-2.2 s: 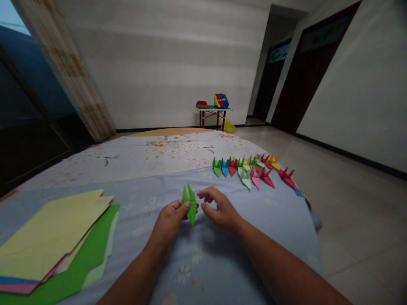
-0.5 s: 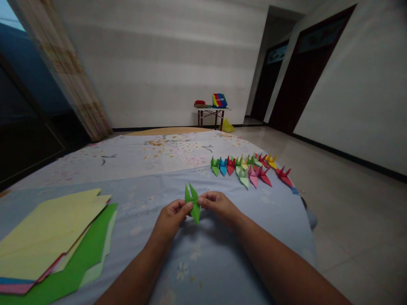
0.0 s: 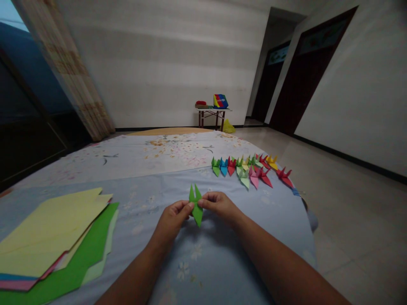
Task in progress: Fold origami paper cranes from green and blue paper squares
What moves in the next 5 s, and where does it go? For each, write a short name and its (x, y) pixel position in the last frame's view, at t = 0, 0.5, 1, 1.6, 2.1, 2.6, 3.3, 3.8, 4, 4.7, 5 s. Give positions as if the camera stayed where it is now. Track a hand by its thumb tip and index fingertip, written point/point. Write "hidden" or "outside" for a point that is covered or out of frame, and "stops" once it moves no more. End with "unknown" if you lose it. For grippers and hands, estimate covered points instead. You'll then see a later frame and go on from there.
green origami crane: (196, 206) (195, 203) (195, 205) (193, 212) (195, 218) (195, 223) (192, 222) stops
right hand: (198, 203)/(200, 208) (199, 199)/(200, 204) (200, 200)/(201, 204) (203, 193)/(200, 201) (202, 200)/(199, 201) (201, 204)/(198, 198) (201, 203)/(200, 200) (201, 203)/(201, 203) (201, 202)/(200, 204) (200, 206)/(198, 204) (199, 208)/(197, 205)

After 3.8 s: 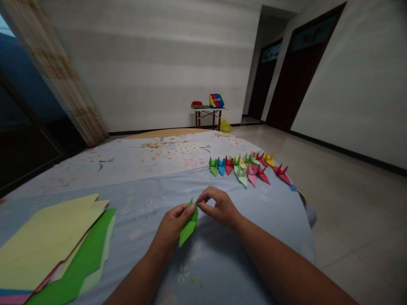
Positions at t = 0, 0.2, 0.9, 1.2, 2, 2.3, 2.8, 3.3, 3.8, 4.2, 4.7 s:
left hand: (198, 207)/(199, 211) (197, 207)/(198, 209) (196, 207)/(196, 206) (196, 206)/(196, 207) (193, 204)/(193, 207) (193, 205)/(194, 206) (194, 204)/(195, 202) (194, 205)/(195, 205) (194, 205)/(194, 206) (194, 205)/(195, 207) (190, 202)/(194, 204)

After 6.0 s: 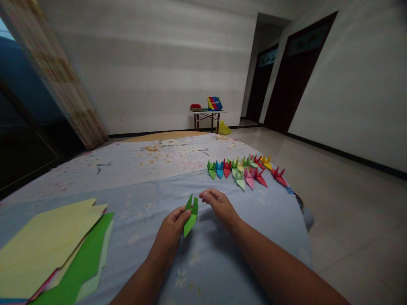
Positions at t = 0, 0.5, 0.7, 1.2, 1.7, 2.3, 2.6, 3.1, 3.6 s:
green origami crane: (191, 216) (189, 211) (192, 207) (190, 211) (188, 211) (195, 206) (198, 207) (201, 209) (200, 212)
left hand: (193, 211)/(195, 209) (183, 205)/(188, 202) (177, 203)/(181, 207) (190, 210)/(181, 205) (188, 208)/(183, 206) (195, 210)/(193, 212) (199, 213)/(198, 221) (201, 215)/(199, 226) (202, 216)/(201, 225)
right hand: (203, 193)/(201, 199) (194, 206)/(197, 208) (197, 201)/(199, 203) (194, 208)/(195, 206) (200, 198)/(197, 200) (198, 199)/(201, 205) (198, 199)/(200, 207) (201, 197)/(206, 205) (200, 199)/(201, 207)

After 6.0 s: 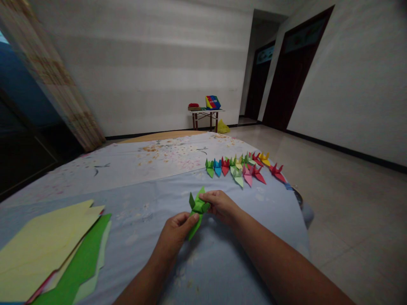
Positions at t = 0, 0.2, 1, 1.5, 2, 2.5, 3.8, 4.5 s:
green origami crane: (198, 210) (198, 209) (197, 207) (191, 202) (186, 202) (209, 179) (266, 168) (269, 173)
left hand: (200, 215)/(195, 227) (199, 215)/(197, 222) (197, 213)/(195, 221) (193, 208)/(193, 213) (187, 207)/(189, 210) (183, 205)/(186, 208) (181, 210)/(182, 212) (181, 209)/(182, 211)
right hand: (199, 195)/(203, 204) (199, 196)/(204, 205) (199, 196)/(204, 203) (204, 184)/(205, 188) (194, 206)/(194, 196) (216, 178)/(215, 177) (271, 166)/(269, 165) (280, 158)/(271, 155)

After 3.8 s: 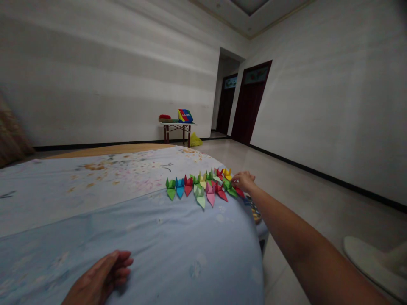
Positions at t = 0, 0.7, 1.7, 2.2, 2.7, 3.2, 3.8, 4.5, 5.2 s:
left hand: (120, 257)/(123, 259) (121, 256)/(123, 257) (135, 260)/(140, 267) (134, 265)/(141, 276) (142, 270)/(153, 281) (141, 282)/(150, 293) outside outside outside
right hand: (233, 184)/(231, 182) (239, 177)/(231, 174) (173, 231)/(166, 228) (175, 233)/(168, 234) (176, 235)/(173, 235) (177, 235)/(174, 235) (174, 235)/(169, 236) stops

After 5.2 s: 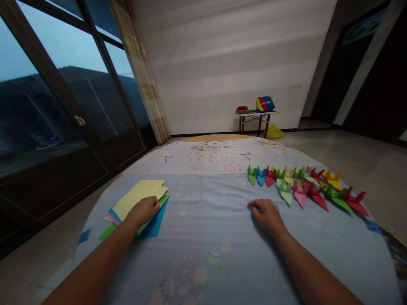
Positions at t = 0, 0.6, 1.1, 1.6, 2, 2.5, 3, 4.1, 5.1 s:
blue paper square: (153, 224) (158, 225) (164, 198) (170, 213) (193, 208) (192, 212) (212, 204) (235, 215) (228, 218)
pale green paper sheets: (148, 220) (163, 215) (164, 195) (162, 220) (184, 220) (180, 184) (143, 208) (155, 207) (152, 208)
left hand: (158, 204)/(157, 209) (164, 208)/(162, 212) (162, 208)/(161, 209) (176, 196)/(173, 201) (194, 199)/(194, 205) (173, 193)/(181, 184) (166, 200)/(170, 200) (233, 242)/(232, 216) (156, 194)/(142, 184)
right hand: (254, 208)/(249, 207) (254, 208)/(248, 207) (253, 207)/(248, 205) (253, 207)/(247, 205) (236, 209)/(232, 205) (208, 211)/(215, 194) (232, 205)/(229, 207) (249, 210)/(245, 192) (246, 228)/(241, 208)

